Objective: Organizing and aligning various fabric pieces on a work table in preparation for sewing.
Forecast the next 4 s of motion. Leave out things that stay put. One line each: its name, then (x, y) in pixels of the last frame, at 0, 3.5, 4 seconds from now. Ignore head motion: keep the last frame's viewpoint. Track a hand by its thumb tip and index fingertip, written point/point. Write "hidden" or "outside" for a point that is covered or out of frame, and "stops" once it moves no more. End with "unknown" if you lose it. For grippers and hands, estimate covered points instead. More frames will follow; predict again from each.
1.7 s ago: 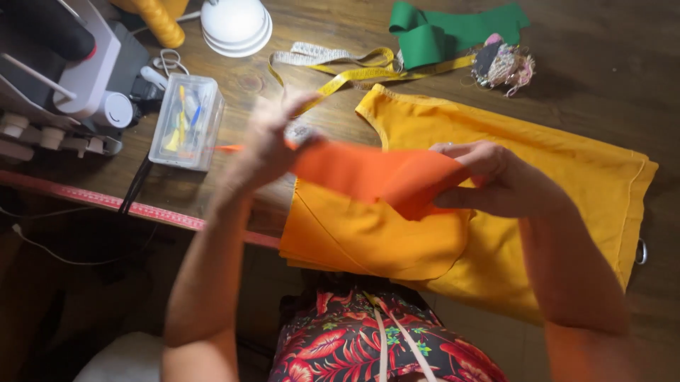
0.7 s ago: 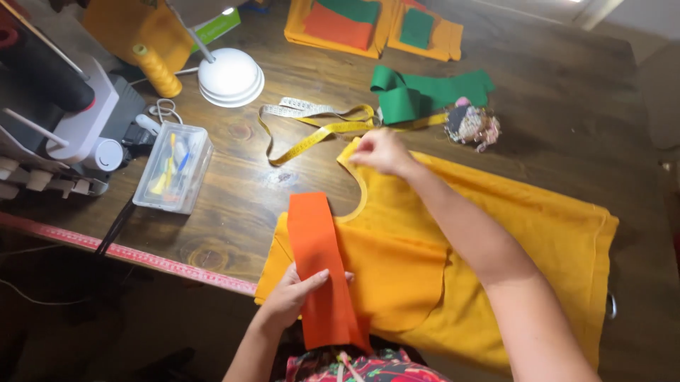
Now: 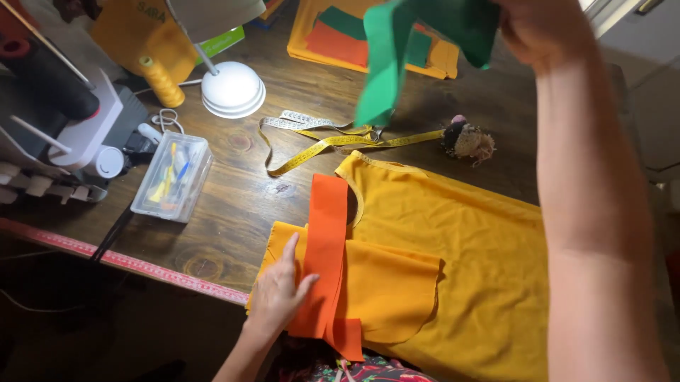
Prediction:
orange fabric strip: (325, 265) (318, 381) (318, 381)
green fabric strip: (409, 27) (357, 180) (304, 294)
left hand: (320, 274)/(292, 227) (317, 329)/(327, 292) outside/(299, 329)

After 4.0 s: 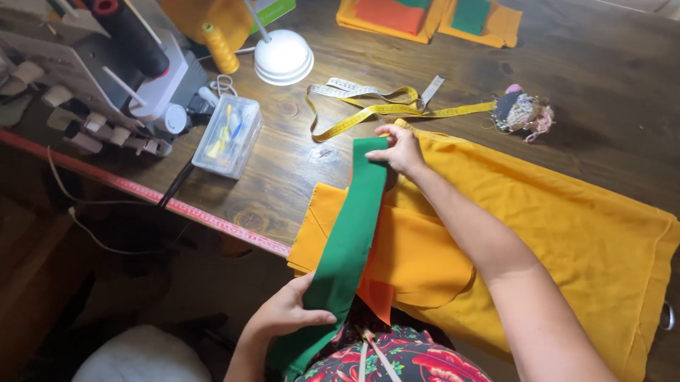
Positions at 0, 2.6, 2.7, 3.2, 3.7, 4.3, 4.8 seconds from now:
orange fabric strip: (375, 292) (456, 107) (443, 113) (388, 139) (346, 159) (544, 294) (441, 344)
green fabric strip: (345, 249) (402, 129) (405, 136) (361, 196) (389, 169) (564, 279) (457, 354)
folded yellow fabric piece with curved edge: (409, 255) (409, 255) (409, 255) (409, 255) (409, 255) (409, 255) (386, 237)
left hand: (336, 318)/(342, 273) (369, 240)/(396, 222) (367, 229)/(384, 226) (356, 225)/(358, 214) (388, 192)/(384, 181) (320, 269)/(339, 260) (338, 249)/(340, 249)
right hand: (367, 158)/(376, 134) outside outside (401, 145)/(389, 127) (364, 225)/(365, 207) (561, 263)/(549, 261) (466, 333)/(460, 330)

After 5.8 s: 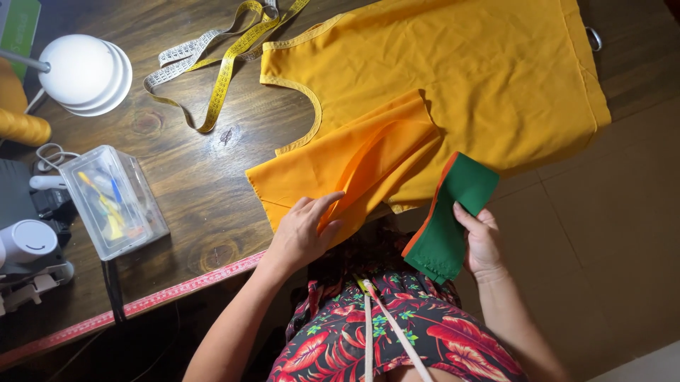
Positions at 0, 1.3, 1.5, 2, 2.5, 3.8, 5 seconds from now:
orange fabric strip: (432, 207) (375, 218) hidden hidden hidden (452, 195) hidden
green fabric strip: (448, 218) (406, 209) (409, 204) (349, 155) (427, 188) (474, 205) hidden
folded yellow fabric piece with curved edge: (345, 170) (349, 165) (355, 173) (332, 122) (342, 150) (349, 162) (365, 93)
left hand: (338, 223)/(343, 193) (359, 188)/(357, 190) (334, 146)/(334, 146) (341, 62)/(335, 63) (361, 179)/(376, 173) (376, 198)/(367, 205) (417, 142)/(449, 130)
right hand: (453, 202)/(455, 192) (412, 195)/(414, 184) (411, 195)/(413, 183) (364, 150)/(360, 137) (447, 172)/(448, 167) (490, 193)/(496, 184) (368, 116)/(350, 107)

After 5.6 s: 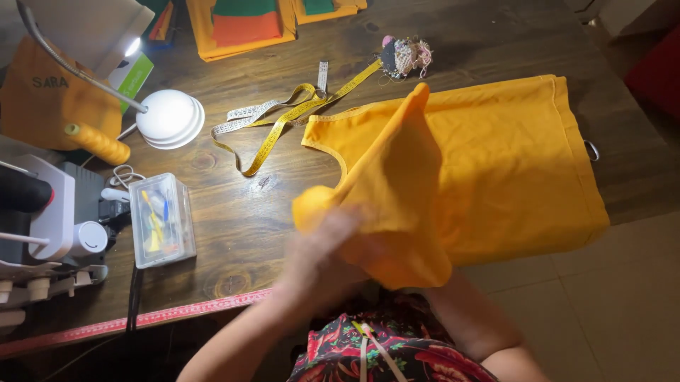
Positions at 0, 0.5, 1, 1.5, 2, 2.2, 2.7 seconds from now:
folded yellow fabric piece with curved edge: (382, 191) (438, 205) (343, 205) (343, 209) (354, 212) (362, 219) (372, 231)
left hand: (378, 250)/(367, 219) (368, 234)/(379, 213) (266, 259)/(242, 239) (315, 242)/(319, 227) (356, 273)/(364, 268) (372, 272)/(376, 274) (349, 229)/(329, 218)
right hand: (368, 179)/(359, 172) (396, 210)/(391, 203) (343, 194)/(347, 188) (356, 194)/(377, 184) (406, 167)/(397, 170) (406, 170)/(401, 171) (411, 199)/(412, 153)

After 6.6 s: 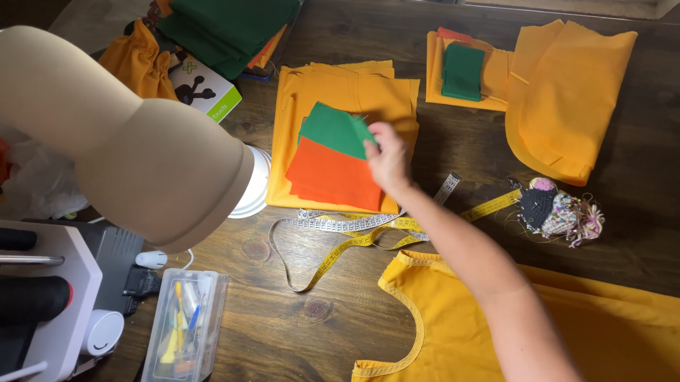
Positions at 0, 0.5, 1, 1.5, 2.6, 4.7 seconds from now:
stack of orange and green fabric rectangles: (335, 159) (512, 112) (521, 118) stops
yellow cut bodice panel: hidden hidden hidden (337, 197) (353, 218) outside
yellow cut bodice panel: (345, 95) (345, 95) (343, 135) (338, 195) hidden (326, 234)
right hand: (364, 142)/(368, 130) (551, 86)/(567, 72) (358, 149)/(374, 126) (362, 305)/(351, 318) (346, 314)/(337, 314) outside

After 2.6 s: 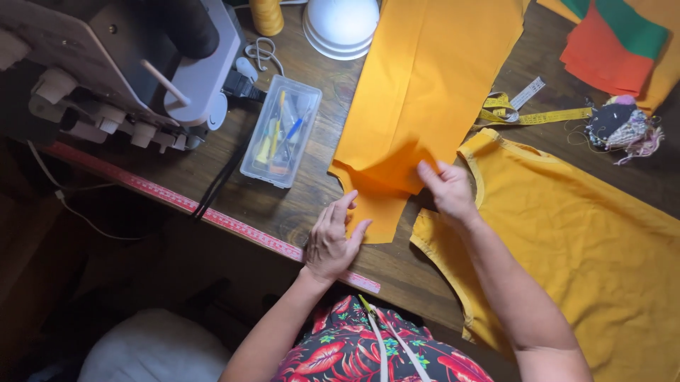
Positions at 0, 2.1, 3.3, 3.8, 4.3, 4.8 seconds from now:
yellow cut bodice panel: (420, 106) outside (538, 243) (546, 238) (554, 242) (544, 245)
left hand: (368, 221)/(360, 195) outside (412, 219)/(396, 195) (495, 277)/(475, 237) (515, 302)/(497, 249) (496, 269)/(464, 223)
right hand: (422, 167)/(413, 166) outside (483, 112)/(492, 111) (483, 170)/(492, 140) (488, 218)/(492, 176) (581, 198)/(550, 221)

